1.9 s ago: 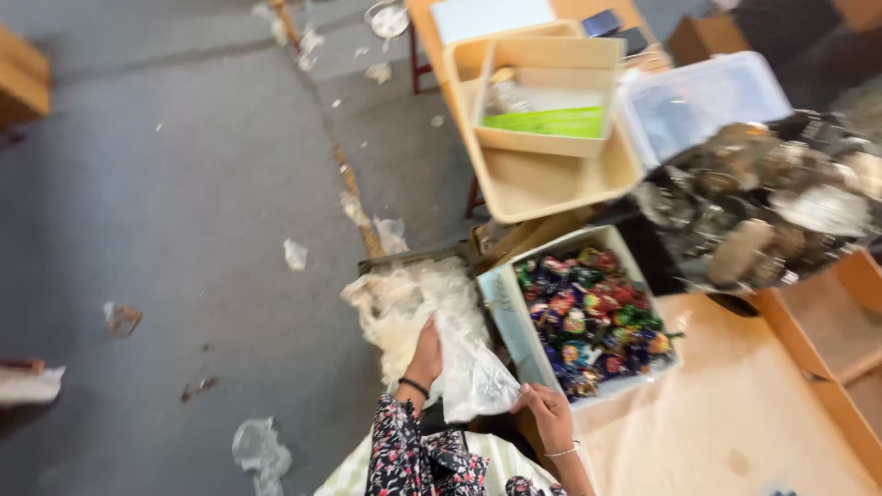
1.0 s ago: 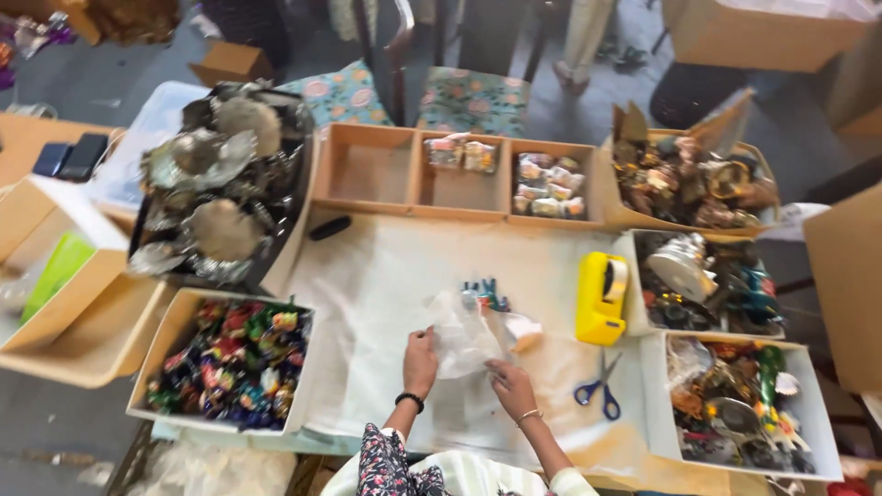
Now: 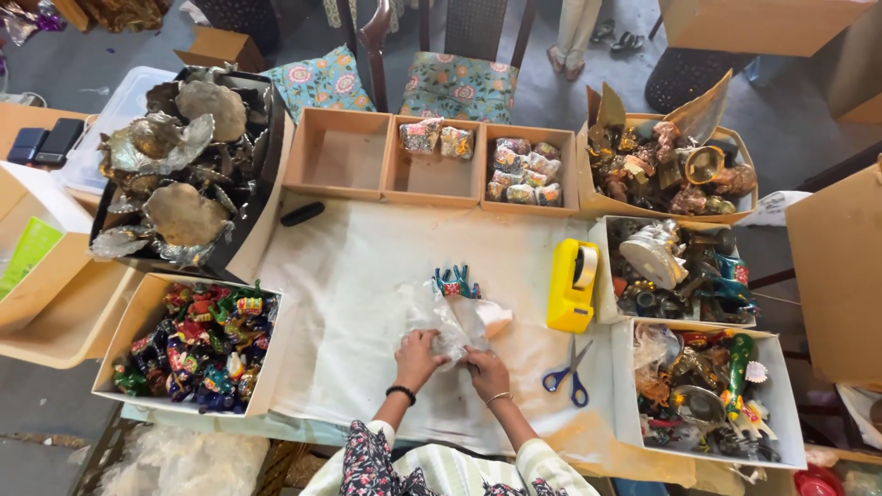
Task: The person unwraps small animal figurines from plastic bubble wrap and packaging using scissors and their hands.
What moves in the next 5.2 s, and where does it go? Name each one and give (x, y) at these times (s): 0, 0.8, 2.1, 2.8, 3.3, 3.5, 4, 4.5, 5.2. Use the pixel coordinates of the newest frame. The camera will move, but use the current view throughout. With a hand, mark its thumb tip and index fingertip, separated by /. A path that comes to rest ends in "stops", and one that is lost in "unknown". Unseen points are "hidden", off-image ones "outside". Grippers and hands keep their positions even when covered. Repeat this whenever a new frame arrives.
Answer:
clear plastic wrap sheet: (441, 321) (423, 333) (413, 320) (422, 320) (430, 332) (430, 342) (425, 327) stops
teal animal figurine: (455, 284) (455, 284) (455, 284) (455, 284) (455, 284) (455, 284) (472, 263) (407, 336) (419, 340)
left hand: (449, 360)/(438, 334) (402, 376)/(401, 362) (393, 350)/(388, 318) (418, 341)/(416, 317) (416, 376)/(392, 320) (416, 379)/(392, 321) (414, 385)/(395, 323) (397, 362)/(390, 319) (386, 281)/(387, 288)
right hand: (467, 362)/(462, 361) (457, 367)/(452, 364) (426, 373)/(419, 377) (458, 373)/(449, 368) (463, 357)/(466, 347) (485, 323)/(491, 311) (466, 282)/(472, 268) (420, 357)/(416, 332) (447, 279)/(455, 279)

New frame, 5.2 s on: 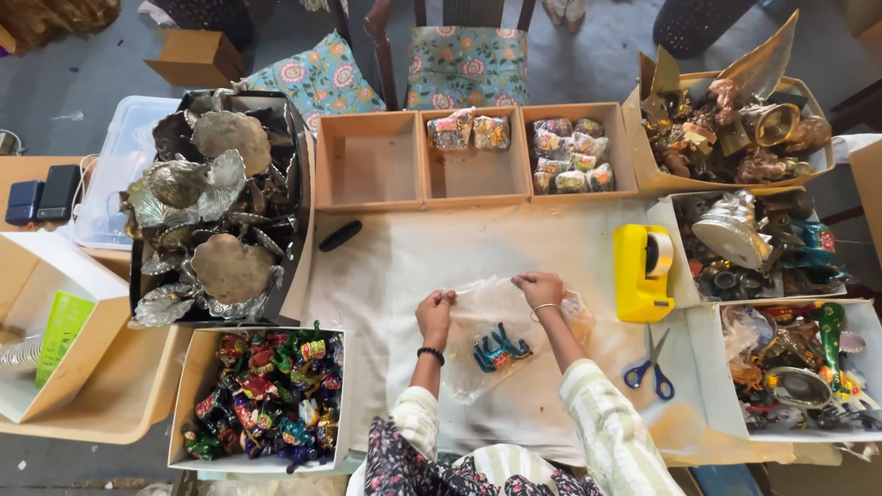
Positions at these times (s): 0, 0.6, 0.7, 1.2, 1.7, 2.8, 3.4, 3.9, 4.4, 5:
clear plastic wrap sheet: (493, 331) (504, 336) (509, 333) (499, 349) (497, 354) (503, 333) (513, 294) (513, 297) (510, 299) (495, 305)
teal animal figurine: (500, 350) (500, 350) (500, 350) (496, 343) (499, 348) (496, 345) (508, 295) stops
blue-handled scissors: (650, 366) (650, 366) (650, 366) (650, 366) (650, 366) (649, 355) (620, 399) (523, 350) (516, 347) (572, 339)
left hand: (451, 292)/(452, 298) (483, 302)/(474, 293) (488, 309)/(483, 302) (483, 366)/(487, 366) (472, 365)/(483, 364) (491, 370)/(479, 339) (492, 312)/(488, 298) (484, 313)/(486, 310) (483, 314)/(485, 314) (466, 299)/(465, 295)
right hand: (512, 280)/(519, 278) (512, 303)/(519, 275) (508, 314)/(512, 283) (510, 362)/(509, 363) (510, 364)/(509, 367) (636, 367)/(657, 354) (614, 396)/(617, 390) (535, 349)/(522, 356) (518, 346)/(515, 350) (576, 338)/(570, 340)

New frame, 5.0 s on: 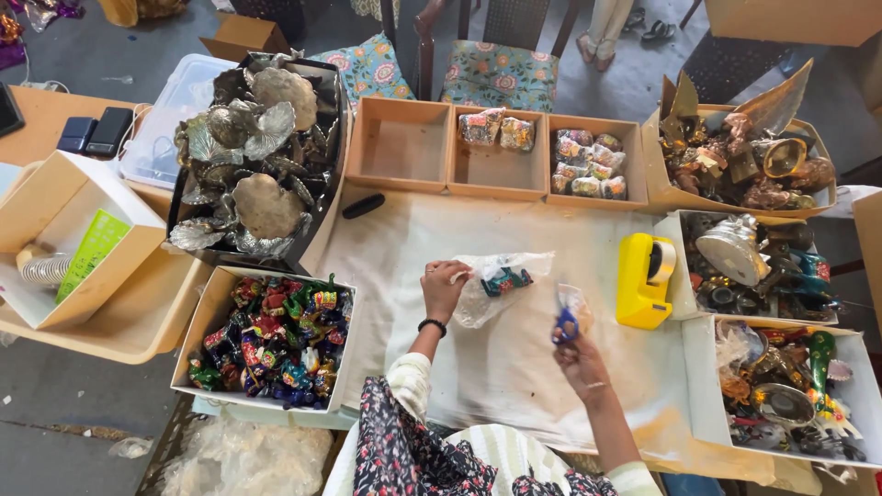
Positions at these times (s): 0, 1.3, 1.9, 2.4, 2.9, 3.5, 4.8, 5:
clear plastic wrap sheet: (496, 284) (472, 277) (468, 277) (467, 277) (466, 277) (465, 280) (447, 287) (445, 285)
teal animal figurine: (504, 281) (487, 278) (487, 278) (487, 278) (487, 278) (487, 278) (474, 269) (474, 269)
blue-handled scissors: (565, 320) (621, 370) stops
left hand: (470, 275)/(469, 271) (428, 256)/(420, 256) (418, 270)/(409, 263) (420, 277)/(418, 264) (419, 278)/(415, 264) (426, 301)/(415, 284) (401, 325)/(398, 323) (399, 328)/(394, 323)
right hand: (568, 326)/(563, 327) (623, 388)/(638, 375) (623, 388)/(634, 375) (623, 388)/(634, 375) (624, 387)/(633, 375) (509, 318)/(506, 307) (473, 297)/(464, 282) (473, 299)/(463, 283)

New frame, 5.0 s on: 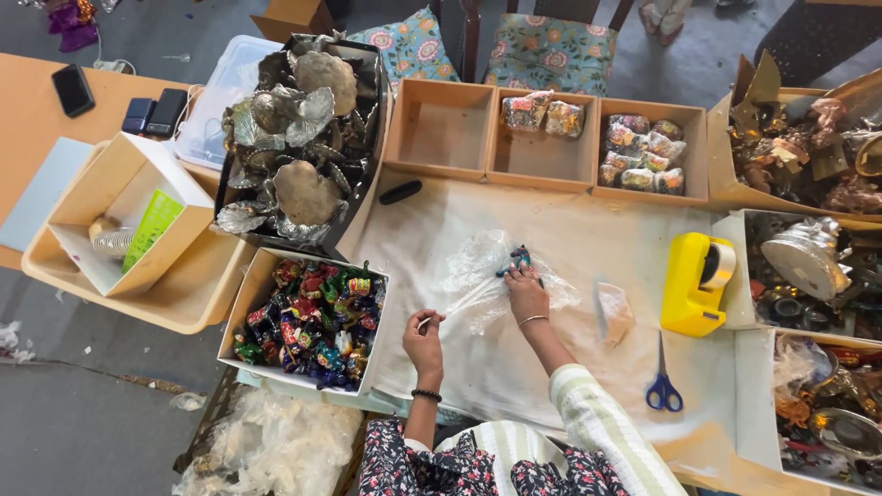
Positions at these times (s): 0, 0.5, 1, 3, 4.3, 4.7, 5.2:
blue-handled scissors: (663, 382) (663, 382) (663, 382) (657, 381) (515, 373) (508, 342) (504, 337)
left hand: (437, 316)/(432, 311) (458, 330)/(449, 315) (417, 363)/(408, 348) (287, 351)/(265, 356) (474, 322)/(474, 323) stops
right hand: (514, 290)/(504, 274) (514, 291)/(506, 275) (512, 284)/(503, 273) (655, 408)/(668, 401) (519, 388)/(517, 380) (509, 347)/(506, 354) (506, 348)/(504, 351)

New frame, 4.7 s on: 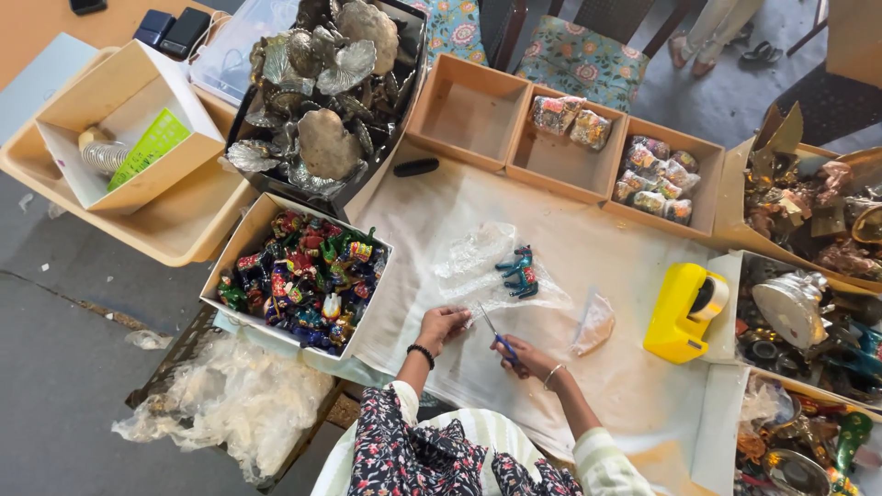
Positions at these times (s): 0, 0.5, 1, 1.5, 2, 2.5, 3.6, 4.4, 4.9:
blue-handled scissors: (499, 339) (496, 334) (494, 326) (487, 321) (481, 310) (478, 303) (470, 297) (463, 287) (459, 282)
right hand: (498, 344)/(493, 350) (494, 345)/(490, 347) (494, 327)/(490, 339) (487, 326)/(484, 335) (483, 314)/(479, 323) (476, 309)/(477, 318) (467, 302)/(468, 310) (462, 292)/(460, 299) (452, 284)/(457, 294)

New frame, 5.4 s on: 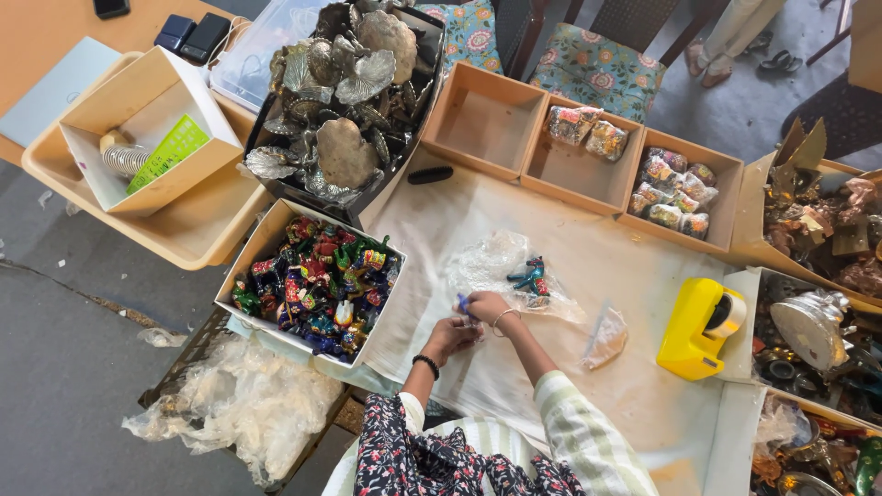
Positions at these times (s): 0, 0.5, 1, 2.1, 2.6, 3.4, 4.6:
teal animal figurine: (529, 277) (529, 277) (529, 277) (529, 277) (529, 277) (527, 269) (629, 292)
blue-handled scissors: (464, 303) (563, 379) (596, 400) (597, 401) (599, 400) (650, 401) (656, 407)
small clear plastic scrap: hidden (408, 334) (342, 323) (343, 316) (347, 319) stops
left hand: (479, 329)/(478, 326) (417, 352)/(422, 344) (346, 356)/(349, 358) (354, 370)/(354, 327) (372, 362)/(358, 338) (538, 321)/(554, 285) (502, 356)/(525, 337)
right hand: (459, 307)/(466, 309) (555, 378)/(552, 385) (583, 406)/(581, 405) (583, 405)/(581, 404) (585, 404)/(582, 402) (646, 421)/(659, 403) (612, 292)/(632, 278)

